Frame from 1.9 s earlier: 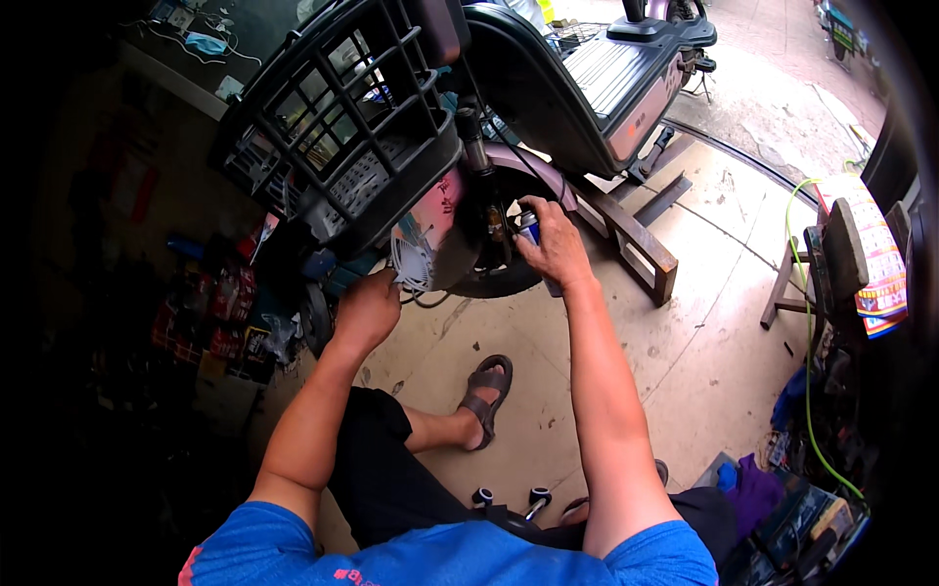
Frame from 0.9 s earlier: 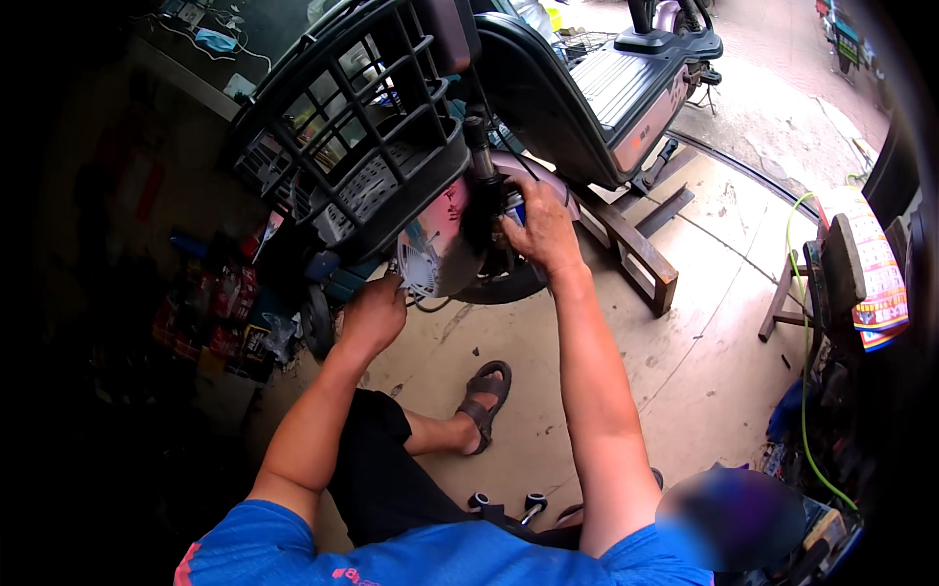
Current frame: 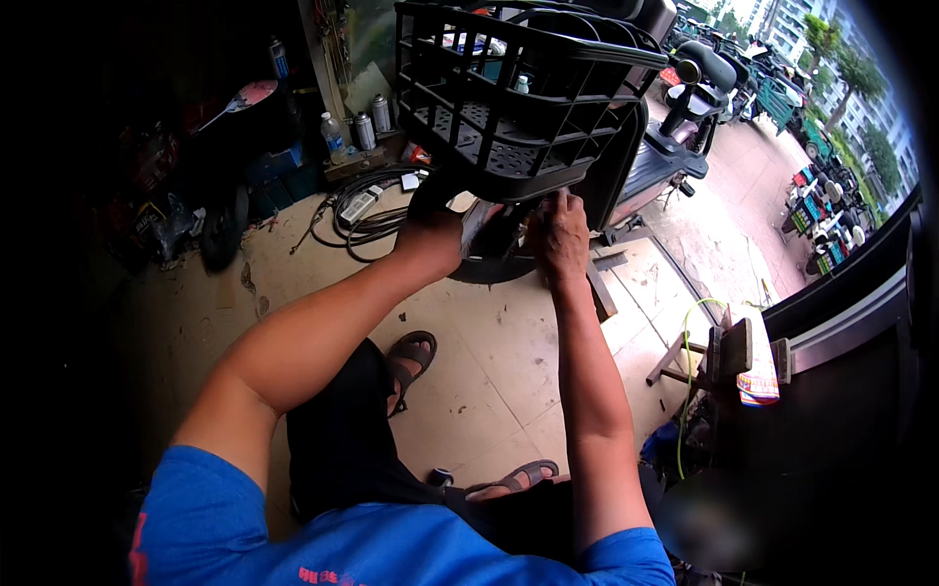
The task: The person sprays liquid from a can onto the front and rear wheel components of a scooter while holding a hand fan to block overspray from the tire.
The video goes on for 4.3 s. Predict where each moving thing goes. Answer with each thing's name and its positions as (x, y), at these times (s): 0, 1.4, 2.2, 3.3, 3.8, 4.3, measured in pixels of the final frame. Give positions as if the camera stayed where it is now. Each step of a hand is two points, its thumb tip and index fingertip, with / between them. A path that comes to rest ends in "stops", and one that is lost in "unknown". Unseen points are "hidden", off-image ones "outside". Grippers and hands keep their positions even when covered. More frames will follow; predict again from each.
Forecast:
blue and white spray can: hidden hidden (576, 274) (550, 235) (566, 217) (606, 298)
round plastic hand fan: (484, 223) (500, 207) (456, 227) (468, 218) (467, 218) (438, 236)
left hand: (448, 242)/(448, 234) (480, 239)/(474, 228) (416, 231)/(415, 223) (423, 248)/(416, 257) (421, 246)/(412, 254) (381, 274)/(378, 272)
right hand: (540, 212)/(551, 190) (515, 237)/(512, 217) (563, 284)/(574, 252) (534, 246)/(546, 215) (544, 227)/(559, 195) (588, 289)/(599, 261)

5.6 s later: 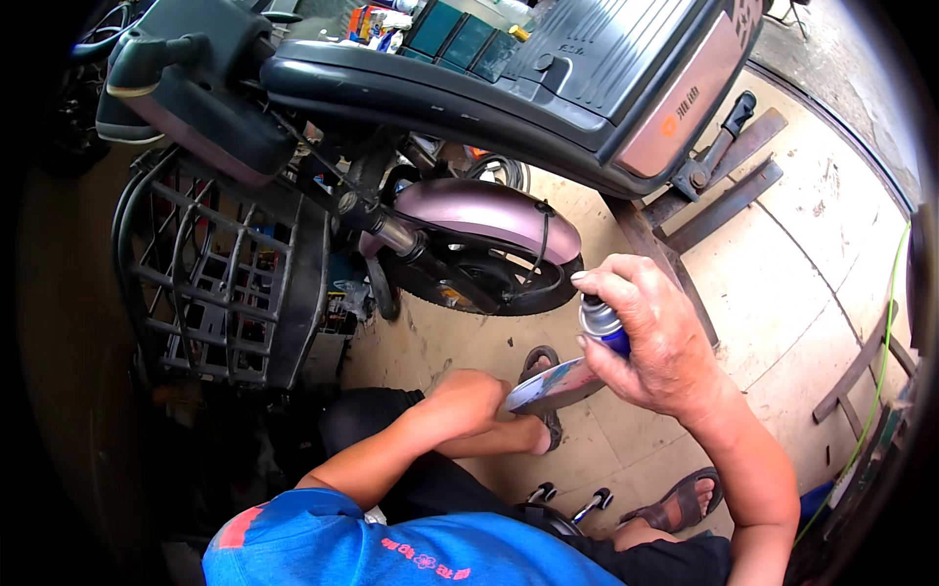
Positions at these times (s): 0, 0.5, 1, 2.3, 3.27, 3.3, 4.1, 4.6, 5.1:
blue and white spray can: (606, 331) (621, 320) (603, 376) (615, 443) (615, 443) (615, 443) (623, 433) (614, 430) (584, 427)
round plastic hand fan: (558, 385) (380, 359) (393, 293) (551, 247) (471, 205) (466, 212) (470, 197) (466, 200) (468, 191)
left hand: (498, 412)/(503, 404) (341, 403)/(344, 407) (357, 357)/(361, 363) (629, 337)/(654, 331) (599, 238)/(610, 223) (592, 239)/(603, 225) (582, 220)/(590, 210) (590, 242)/(603, 222) (563, 401)/(577, 381)
right hand: (596, 341)/(582, 278) (601, 315)/(617, 244) (592, 365)/(604, 305) (648, 380)/(666, 332) (652, 261)/(646, 248) (644, 261)/(640, 249) (617, 446)/(638, 400) (604, 444)/(603, 418) (584, 405)/(618, 337)

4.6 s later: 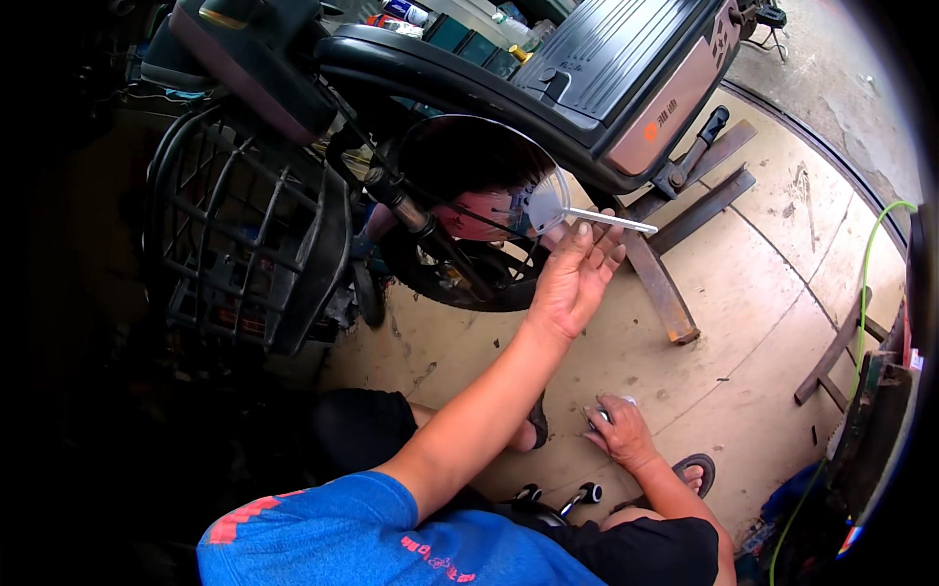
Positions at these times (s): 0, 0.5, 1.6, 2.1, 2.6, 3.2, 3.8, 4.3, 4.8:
blue and white spray can: (602, 418) (580, 395) (459, 250) (459, 250) (450, 241) (457, 257) (471, 273) (495, 309) (432, 406)
left hand: (584, 227)/(594, 214) (557, 378)/(567, 365) (389, 429)/(388, 410) (388, 423)/(388, 410) (388, 426)/(385, 415) (373, 433)/(368, 424) (366, 432)/(363, 425) (366, 435)/(360, 426) (480, 445)/(496, 385)
right hand: (591, 435)/(591, 406) (578, 378)/(607, 316) (465, 262)/(450, 207) (460, 253)/(450, 202) (462, 246)/(440, 198) (470, 257)/(454, 208) (488, 273)/(470, 225) (506, 310)/(497, 266) (398, 378)/(438, 307)

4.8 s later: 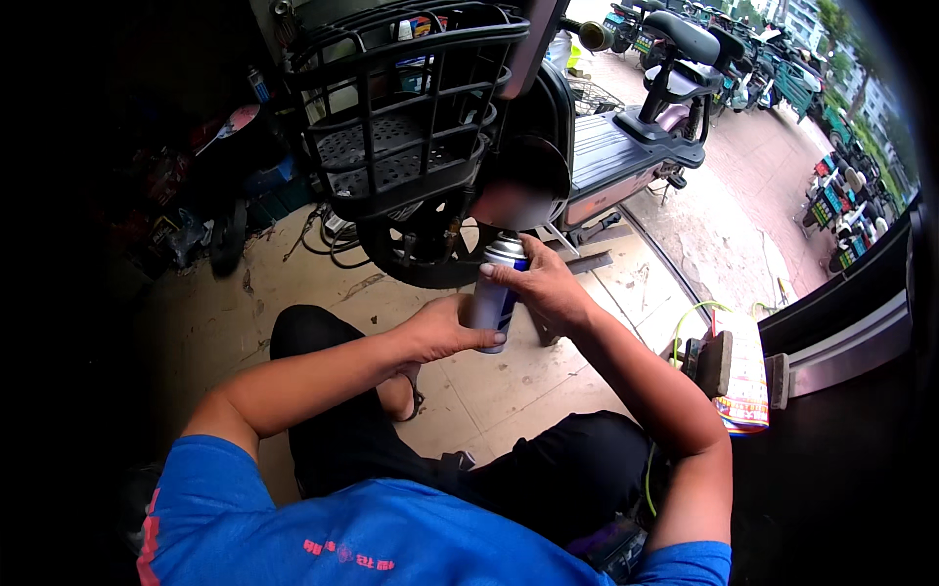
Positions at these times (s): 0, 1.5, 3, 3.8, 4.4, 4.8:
blue and white spray can: (496, 296) (598, 254) (587, 266) (610, 245) (610, 256) (596, 274)
left hand: (499, 342)/(488, 311) (468, 356)/(482, 326) (469, 359)/(483, 330) (472, 355)/(485, 326) stops
right hand: (484, 268)/(492, 238) (589, 253)/(603, 233) (580, 265)/(592, 244) (604, 239)/(619, 224) (601, 247)/(611, 229) (590, 257)/(603, 240)

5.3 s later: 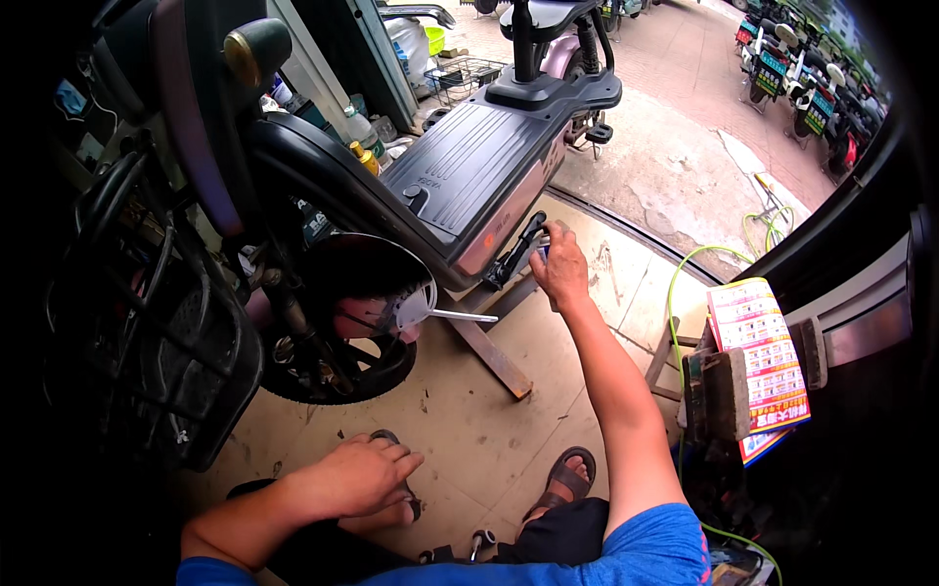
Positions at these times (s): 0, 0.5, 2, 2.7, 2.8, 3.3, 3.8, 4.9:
blue and white spray can: (546, 259) (549, 334) (412, 506) (422, 516) (425, 529) (457, 555) outside hidden
round plastic hand fan: (370, 287) (370, 287) (481, 384) (546, 379) (528, 401) (504, 449) (804, 407) (595, 53)
left hand: (404, 498)/(416, 459) (432, 460)/(426, 410) (426, 548)/(428, 508) (432, 553)/(448, 517) (430, 572)/(456, 537) outside/(475, 569) unknown
right hand: (535, 253)/(547, 225) (529, 326)/(558, 272) (523, 482)/(555, 441) (525, 516)/(523, 496) (517, 528)/(520, 517) (465, 581)/(468, 578) unknown

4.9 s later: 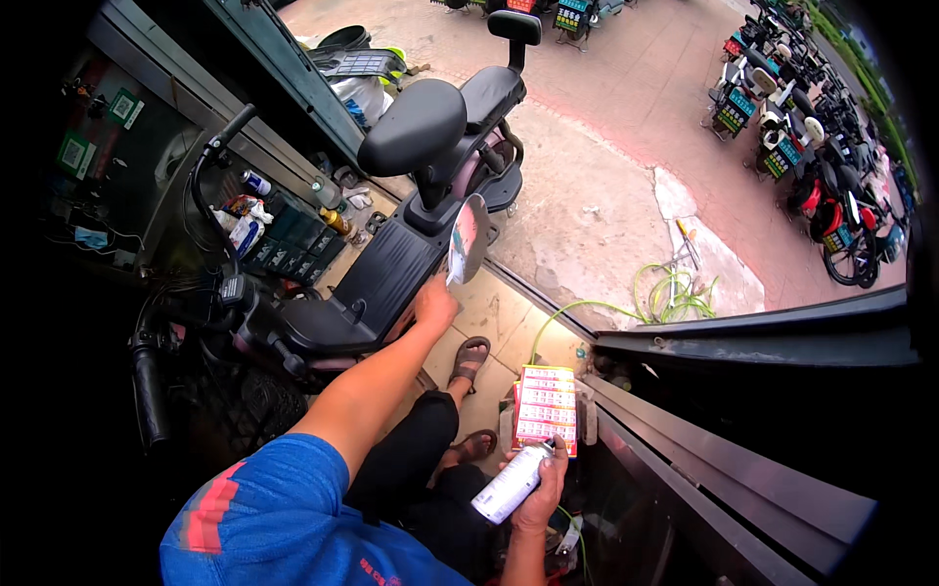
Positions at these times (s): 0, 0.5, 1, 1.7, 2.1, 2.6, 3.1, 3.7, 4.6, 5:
blue and white spray can: (512, 483) (538, 362) (539, 288) (533, 217) (543, 233) (543, 253) (521, 261) (511, 249) (524, 217) (520, 173)
round plastic hand fan: (468, 240) (474, 205) (466, 203) (475, 201) (450, 210) (444, 219) (443, 224) (443, 212) (458, 211) (457, 213)
left hand: (444, 290)/(447, 282) (461, 245)/(458, 237) (460, 230)/(454, 223) (464, 226)/(462, 221) (442, 228)/(438, 214) (444, 245)/(442, 227) (451, 230)/(454, 234) (463, 221)/(468, 229) (457, 223)/(463, 231) (456, 218)/(460, 225)
right hand: (548, 463)/(556, 436) (550, 334)/(563, 325) (543, 262)/(549, 261) (527, 204)/(536, 200) (535, 219)/(541, 218) (537, 238)/(541, 239) (517, 246)/(521, 248) (513, 234)/(517, 239) (514, 214)/(527, 202) (511, 177)/(514, 157)

